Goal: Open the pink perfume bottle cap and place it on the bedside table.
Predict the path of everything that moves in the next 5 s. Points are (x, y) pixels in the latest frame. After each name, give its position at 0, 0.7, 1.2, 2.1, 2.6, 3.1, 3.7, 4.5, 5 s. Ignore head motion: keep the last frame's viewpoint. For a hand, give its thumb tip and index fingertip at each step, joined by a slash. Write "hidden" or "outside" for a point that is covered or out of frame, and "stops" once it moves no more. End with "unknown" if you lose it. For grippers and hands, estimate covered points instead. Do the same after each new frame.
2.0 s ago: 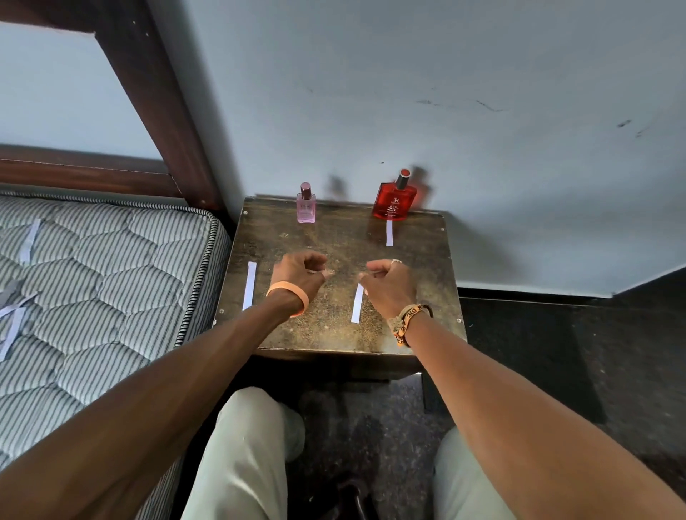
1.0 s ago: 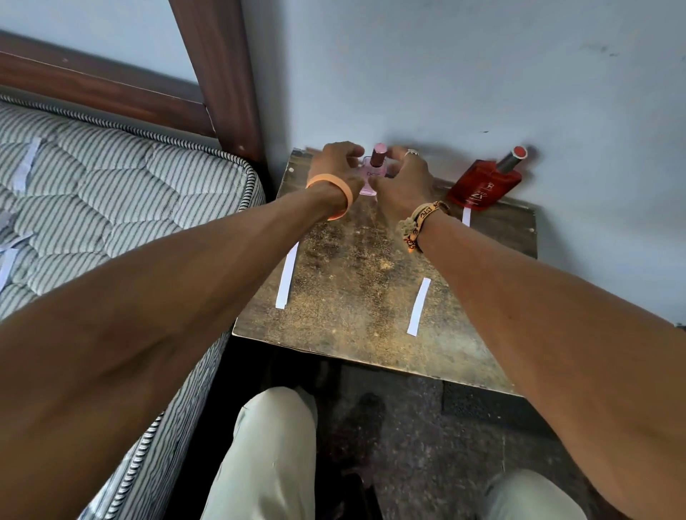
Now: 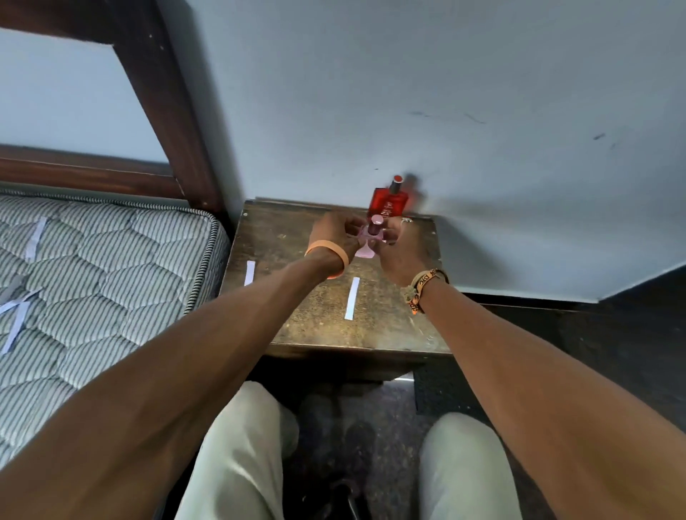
pink perfume bottle: (369, 242) (410, 294) (412, 298) (411, 297) stops
pink perfume cap: (375, 224) (418, 280) (419, 282) (415, 282) stops
left hand: (366, 240)/(365, 230) (408, 294)/(411, 282) (416, 287)/(423, 267) (412, 287)/(421, 272) (414, 286)/(423, 262) (416, 291)/(424, 261) (411, 285)/(420, 269) (415, 288)/(420, 281) (412, 288)/(424, 269)
right hand: (368, 241)/(367, 230) (412, 295)/(417, 285) (407, 299)/(412, 288) (411, 295)/(410, 292) (406, 297)/(410, 290) stops

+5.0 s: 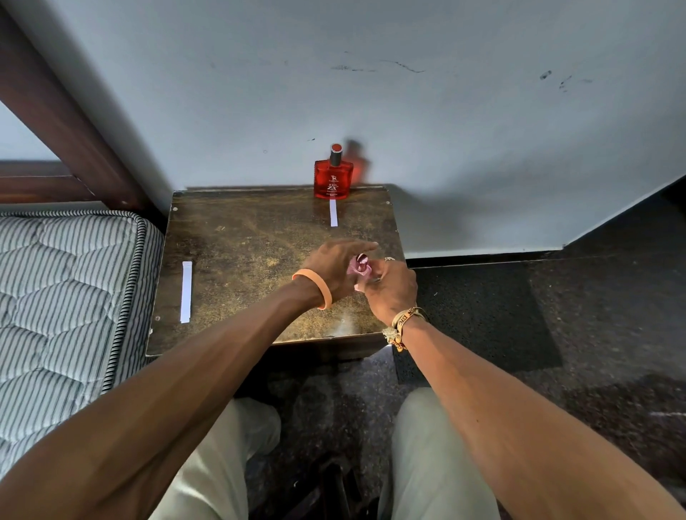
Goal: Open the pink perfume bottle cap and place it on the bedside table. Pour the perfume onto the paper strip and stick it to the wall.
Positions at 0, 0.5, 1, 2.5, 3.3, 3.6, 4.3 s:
pink perfume cap: (362, 262) (363, 262) (363, 262) (272, 232) (222, 261) stops
left hand: (362, 268)/(374, 246) (362, 267)/(370, 251) (357, 266)/(372, 252) (273, 246)/(277, 224) (221, 270)/(221, 253) (210, 266)/(217, 239) (309, 265)/(313, 263)
right hand: (358, 275)/(360, 265) (360, 275)/(363, 264) (356, 277)/(360, 266) (282, 251)/(273, 228) (226, 276)/(218, 268) (256, 258)/(252, 248) (319, 259)/(314, 255)

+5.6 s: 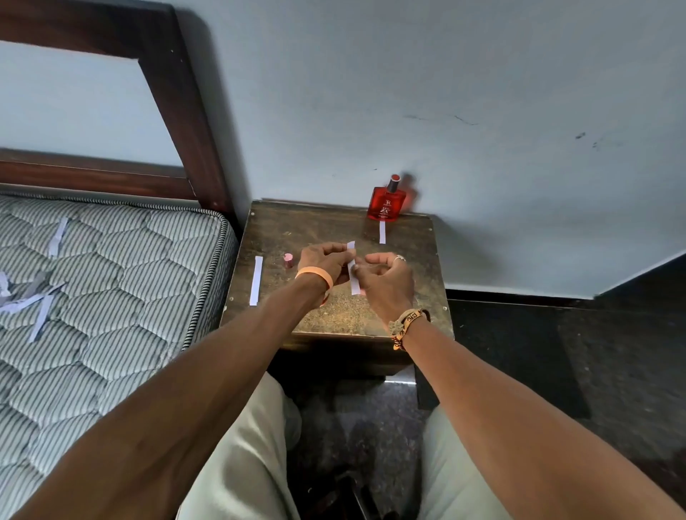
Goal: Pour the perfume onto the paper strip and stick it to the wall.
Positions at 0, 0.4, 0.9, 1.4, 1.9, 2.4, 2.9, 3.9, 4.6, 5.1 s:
pink perfume bottle: (403, 285) (403, 285) (396, 283) (402, 254) (375, 291) (372, 269) hidden hidden (384, 293) (387, 306)
white paper strip: (353, 268) (381, 283) (380, 279) (365, 251) (331, 238) (338, 253) (349, 266) (340, 262) (344, 302) (356, 306)
left hand: (353, 256)/(352, 252) (385, 271)/(386, 270) (387, 269)/(389, 269) (368, 233)/(370, 236) (337, 205)/(337, 204) (340, 213)/(344, 216) (348, 237)/(354, 231) (342, 230)/(345, 230) (346, 277)/(355, 276) (357, 291)/(363, 288)
right hand: (353, 266)/(367, 260) (399, 294)/(422, 263) (390, 281)/(396, 280) (393, 252)/(409, 247) (365, 302)/(356, 239) (368, 274)/(367, 218) (371, 282)/(364, 227) (363, 282)/(356, 240) (367, 292)/(369, 292) (368, 303)/(376, 296)

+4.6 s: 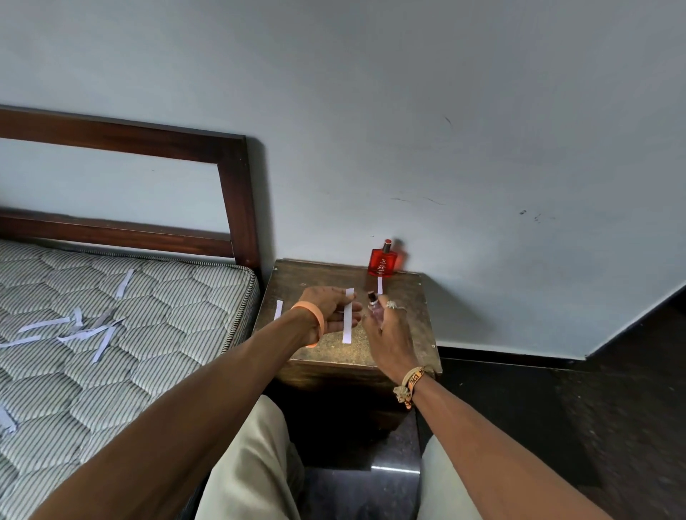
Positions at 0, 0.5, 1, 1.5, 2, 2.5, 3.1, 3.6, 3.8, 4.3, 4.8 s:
pink perfume bottle: (376, 311) (381, 331) (393, 314) (394, 319) stops
pink perfume cap: (304, 303) (304, 303) (304, 303) (304, 303) (304, 303) (304, 303) (305, 300) (340, 293) (380, 290) (402, 300) (397, 308)
white paper strip: (347, 315) (357, 330) (376, 311) (376, 318) (365, 317) (325, 312) (298, 303) (332, 292) (369, 290) (391, 301) (390, 306)
left hand: (349, 299)/(356, 298) (358, 319)/(362, 317) (378, 305)/(379, 300) (378, 313)/(380, 308) (370, 312)/(370, 308) (329, 306)/(330, 302) (301, 300)/(300, 296) (333, 287)/(334, 285) (371, 285)/(372, 282) (393, 297)/(394, 295) (390, 303)/(393, 299)
right hand: (364, 309)/(366, 312) (366, 328)/(373, 324) (385, 313)/(389, 305) (385, 317)/(391, 310) (391, 307)/(407, 292) (342, 303)/(339, 295) (307, 302)/(305, 293) (345, 293)/(339, 285) (384, 292)/(378, 282) (407, 303)/(403, 293) (399, 312)/(394, 299)

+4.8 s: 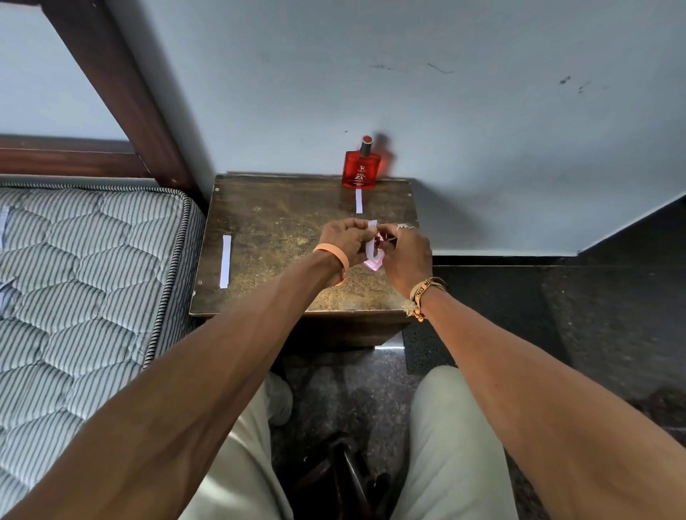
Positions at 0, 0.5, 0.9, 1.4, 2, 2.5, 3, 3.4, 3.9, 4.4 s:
white paper strip: (371, 240) (357, 242) (339, 255) (346, 209) (285, 235) (314, 242) (272, 229) (317, 252) (304, 232) (281, 237)
left hand: (372, 236)/(376, 231) (361, 236)/(363, 231) (346, 238)/(344, 229) (188, 152)/(233, 196) (226, 171)/(253, 205) (232, 180)/(256, 208) (265, 198)/(267, 217) (278, 195)/(274, 205) (299, 220)/(295, 204) (284, 223)/(279, 216)
right hand: (384, 245)/(377, 228) (386, 225)/(385, 218) (344, 218)/(341, 224) (305, 172)/(308, 196) (297, 195)/(301, 212) (324, 229)/(333, 238) (296, 207)/(293, 222) (314, 222)/(323, 229) (297, 198)/(305, 209) (279, 210)/(278, 219)

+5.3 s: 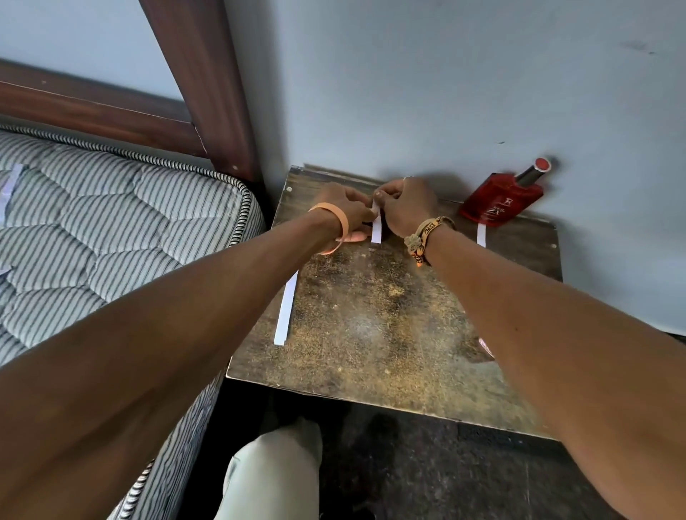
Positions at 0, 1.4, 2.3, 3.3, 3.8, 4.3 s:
white paper strip: (376, 224) (368, 210) (372, 207) (375, 210) (373, 210) hidden
left hand: (377, 214)/(374, 208) (360, 212)/(362, 209) (375, 219)/(366, 214) (379, 241)/(369, 230) (373, 249)/(355, 223) (419, 234)/(400, 216)
right hand: (379, 190)/(374, 195) (389, 185)/(382, 197) (382, 184)/(380, 191) (388, 187)/(381, 189) (396, 184)/(389, 185) (512, 181)/(491, 174)

